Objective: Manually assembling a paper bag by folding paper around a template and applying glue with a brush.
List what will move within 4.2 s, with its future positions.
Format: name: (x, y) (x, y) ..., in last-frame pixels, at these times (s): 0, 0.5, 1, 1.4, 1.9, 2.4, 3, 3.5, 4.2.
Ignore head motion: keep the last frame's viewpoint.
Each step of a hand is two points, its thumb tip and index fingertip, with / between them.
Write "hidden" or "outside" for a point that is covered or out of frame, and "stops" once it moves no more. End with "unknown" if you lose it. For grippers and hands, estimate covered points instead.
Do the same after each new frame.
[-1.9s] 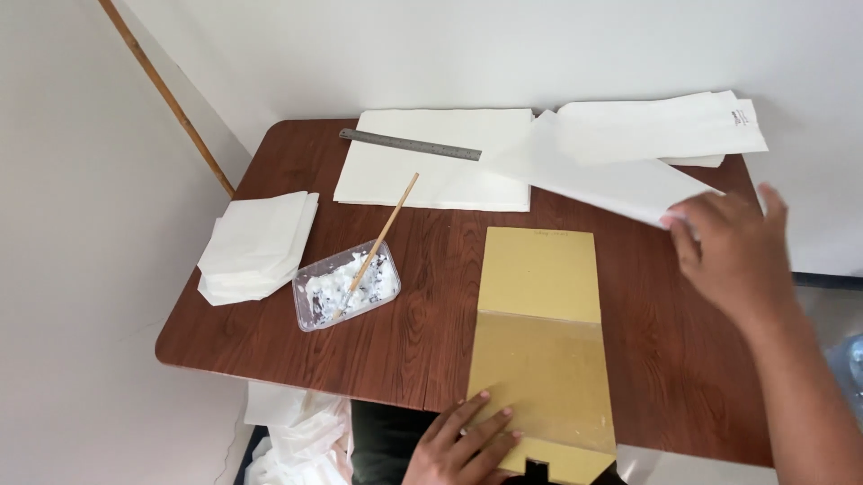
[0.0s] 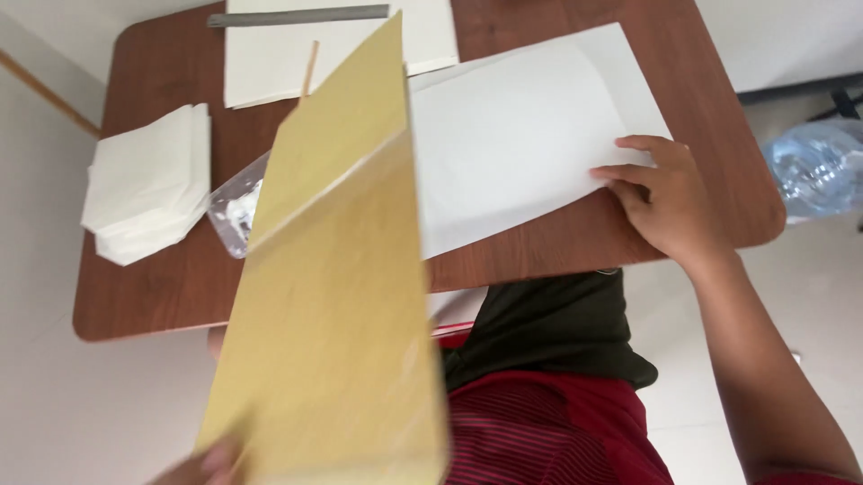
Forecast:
yellow cardboard template: hidden (465, 110) (459, 123) (448, 129) (451, 151) (531, 175) (604, 96) (606, 86) (518, 138)
white paper sheet: (499, 141) (561, 117) (544, 111) (505, 103) (511, 125) (585, 118) (522, 142) (528, 156) (531, 176)
white paper sheet: (519, 135) (568, 118) (534, 124) (534, 124) (534, 124) (536, 144) (531, 147) (531, 152) (541, 160)
right hand: (619, 178)/(596, 176) (596, 183)/(589, 167) (595, 174)/(590, 164) (506, 281)/(493, 186) (546, 212)/(514, 201) (641, 218)/(627, 206) (699, 183)/(671, 148) (680, 185)/(676, 138) (595, 238)/(576, 186)

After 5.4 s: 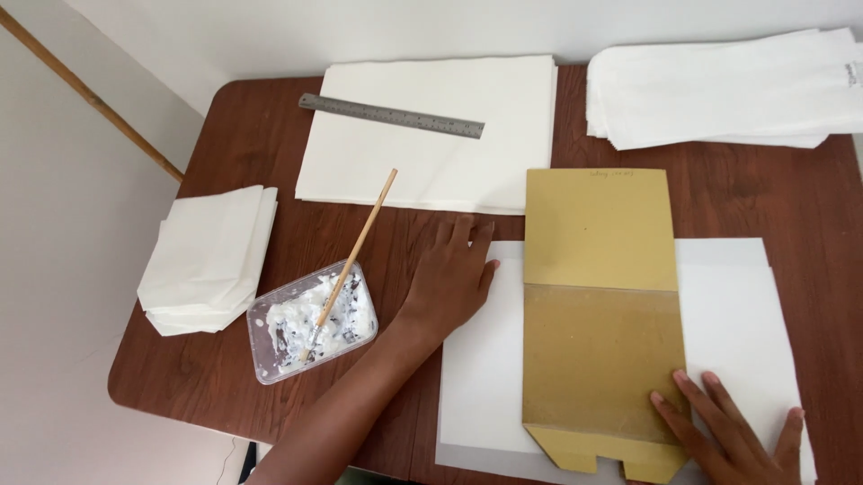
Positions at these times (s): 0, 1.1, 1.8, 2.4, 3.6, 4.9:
yellow cardboard template: (601, 318) (601, 318) (607, 325) (613, 308) stops
white paper sheet: (614, 357) (607, 363) (615, 379) stops
left hand: (492, 262)/(487, 227) (465, 288)/(456, 268) (515, 339)/(516, 296) (513, 341)/(511, 286) (515, 339)/(511, 283) (501, 348)/(503, 285)
right hand: (625, 470)/(657, 392) (658, 484)/(650, 413) outside/(670, 418) (651, 473)/(670, 416) (652, 472)/(677, 403) (670, 480)/(670, 426)

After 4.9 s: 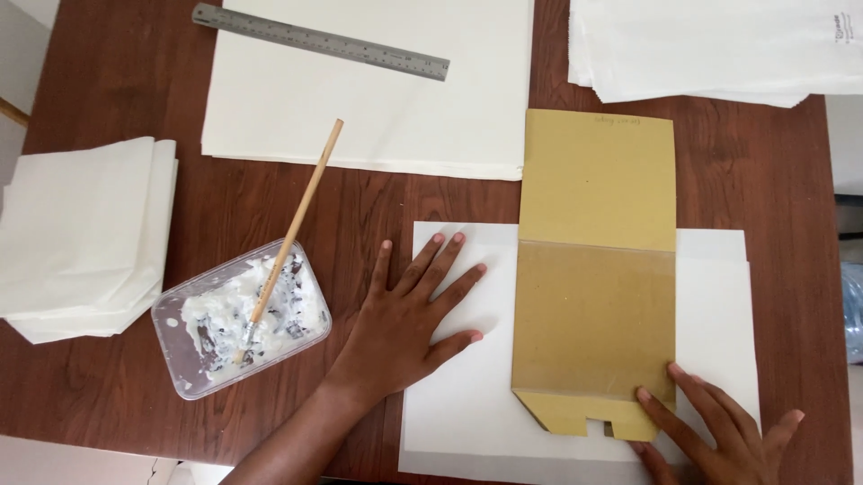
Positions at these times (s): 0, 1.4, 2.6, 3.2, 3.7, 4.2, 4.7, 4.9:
yellow cardboard template: (595, 273) (597, 277) (602, 279) (625, 287) stops
left hand: (483, 335)/(486, 263) (482, 333)/(486, 264) (485, 334)/(486, 262) (469, 319)/(456, 259) (475, 326)/(452, 251) (478, 343)/(473, 283) (462, 348)/(440, 282) (459, 355)/(411, 288)
right hand: (635, 440)/(643, 393) (648, 438)/(650, 407) (645, 443)/(653, 402) (639, 449)/(651, 401) (645, 458)/(662, 411) (652, 460)/(667, 418) (661, 463)/(671, 424) (663, 463)/(671, 427)

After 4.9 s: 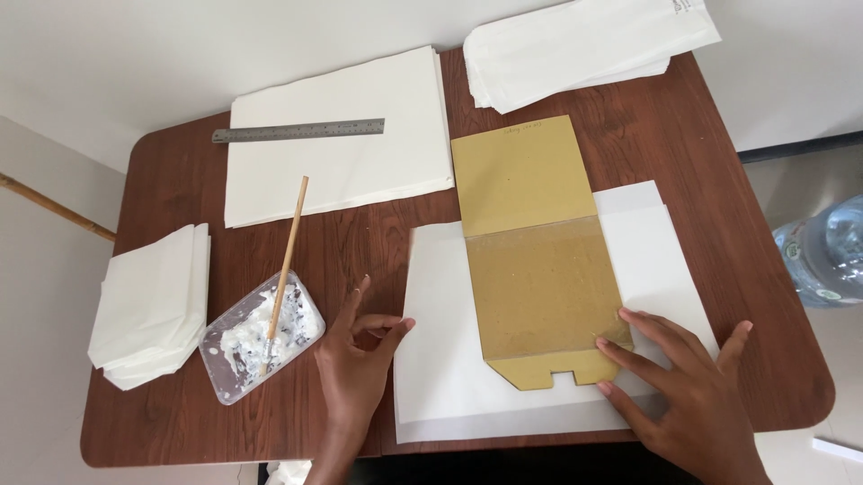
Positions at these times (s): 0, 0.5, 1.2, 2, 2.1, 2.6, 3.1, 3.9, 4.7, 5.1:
white paper sheet: (546, 313) (468, 322) (523, 335) (537, 335) (540, 336) (539, 340) (539, 340) (541, 323) (552, 316) (553, 314)
left hand: (410, 322)/(364, 277) (422, 320)/(413, 329) (559, 302)/(541, 326) (512, 347)/(516, 269) (514, 350)/(516, 267) (521, 360)/(517, 259) (528, 361)/(514, 255) (526, 324)/(527, 247) (522, 319)/(529, 252) (525, 331)/(525, 250)
right hand: (604, 383)/(598, 347) (607, 391)/(601, 356) (607, 390)/(600, 357) (599, 379)/(597, 343) (599, 377)/(598, 345) (600, 379)/(596, 346) (603, 378)/(596, 346) (603, 383)/(592, 344) (519, 478)/(455, 366) outside/(465, 423)

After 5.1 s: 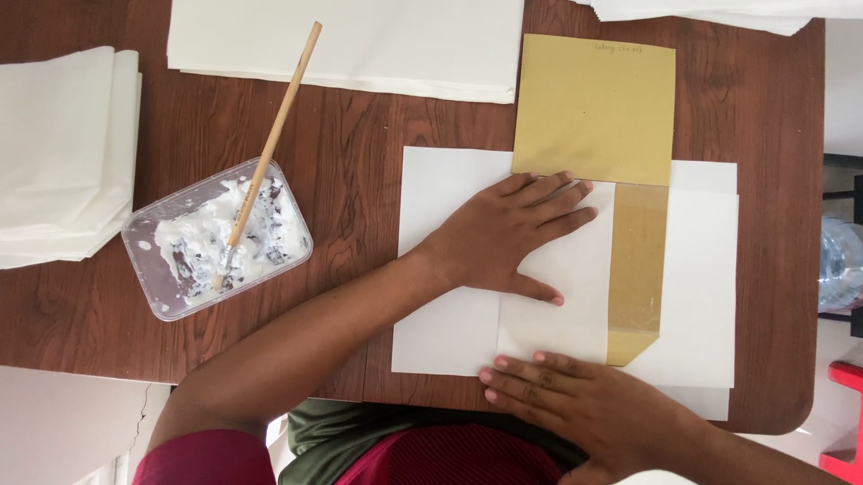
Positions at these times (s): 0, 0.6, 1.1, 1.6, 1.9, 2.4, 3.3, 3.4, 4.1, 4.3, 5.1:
left hand: (564, 302)/(590, 211) (575, 293)/(603, 200) (576, 296)/(598, 200) (579, 297)/(601, 201) (582, 296)/(601, 199) (582, 292)/(604, 191) (580, 249)/(609, 191) (579, 251)/(607, 190) (576, 264)/(599, 180) (577, 258)/(601, 175) (585, 260)/(605, 177)
right hand: outside/(488, 394) (624, 245)/(615, 210) (674, 213)/(638, 179) (673, 212)/(641, 181) (672, 212)/(642, 179) (677, 214)/(651, 178) (533, 465)/(485, 343) outside/(484, 368) (560, 399)/(531, 310) (549, 425)/(519, 299) (568, 463)/(518, 431)

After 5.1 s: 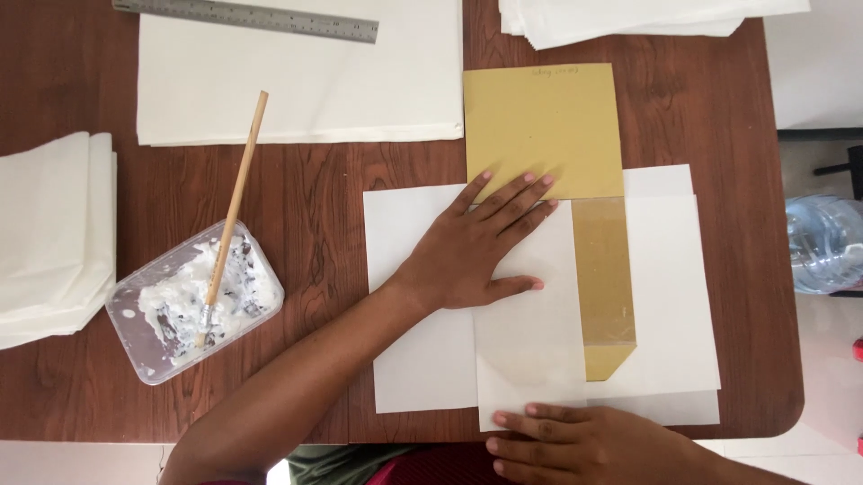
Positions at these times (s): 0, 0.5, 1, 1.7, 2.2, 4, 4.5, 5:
white paper sheet: (529, 310) (534, 313) (534, 312) (534, 316) (543, 295) hidden hidden hidden
wooden glue brush: (232, 217) (232, 217) (232, 217) (232, 217) (232, 217) (234, 313) (233, 310) (235, 297)
left hand: (544, 283)/(553, 201) (544, 283)/(556, 200) (534, 276)/(563, 223) (536, 300)/(561, 225) (535, 332)/(565, 222) unknown
right hand: outside/(493, 463) (581, 350)/(565, 305) (562, 350)/(564, 312) outside/(466, 472) (491, 465)/(468, 422) (217, 327)/(235, 303) (204, 325)/(225, 306) (206, 313)/(222, 299)

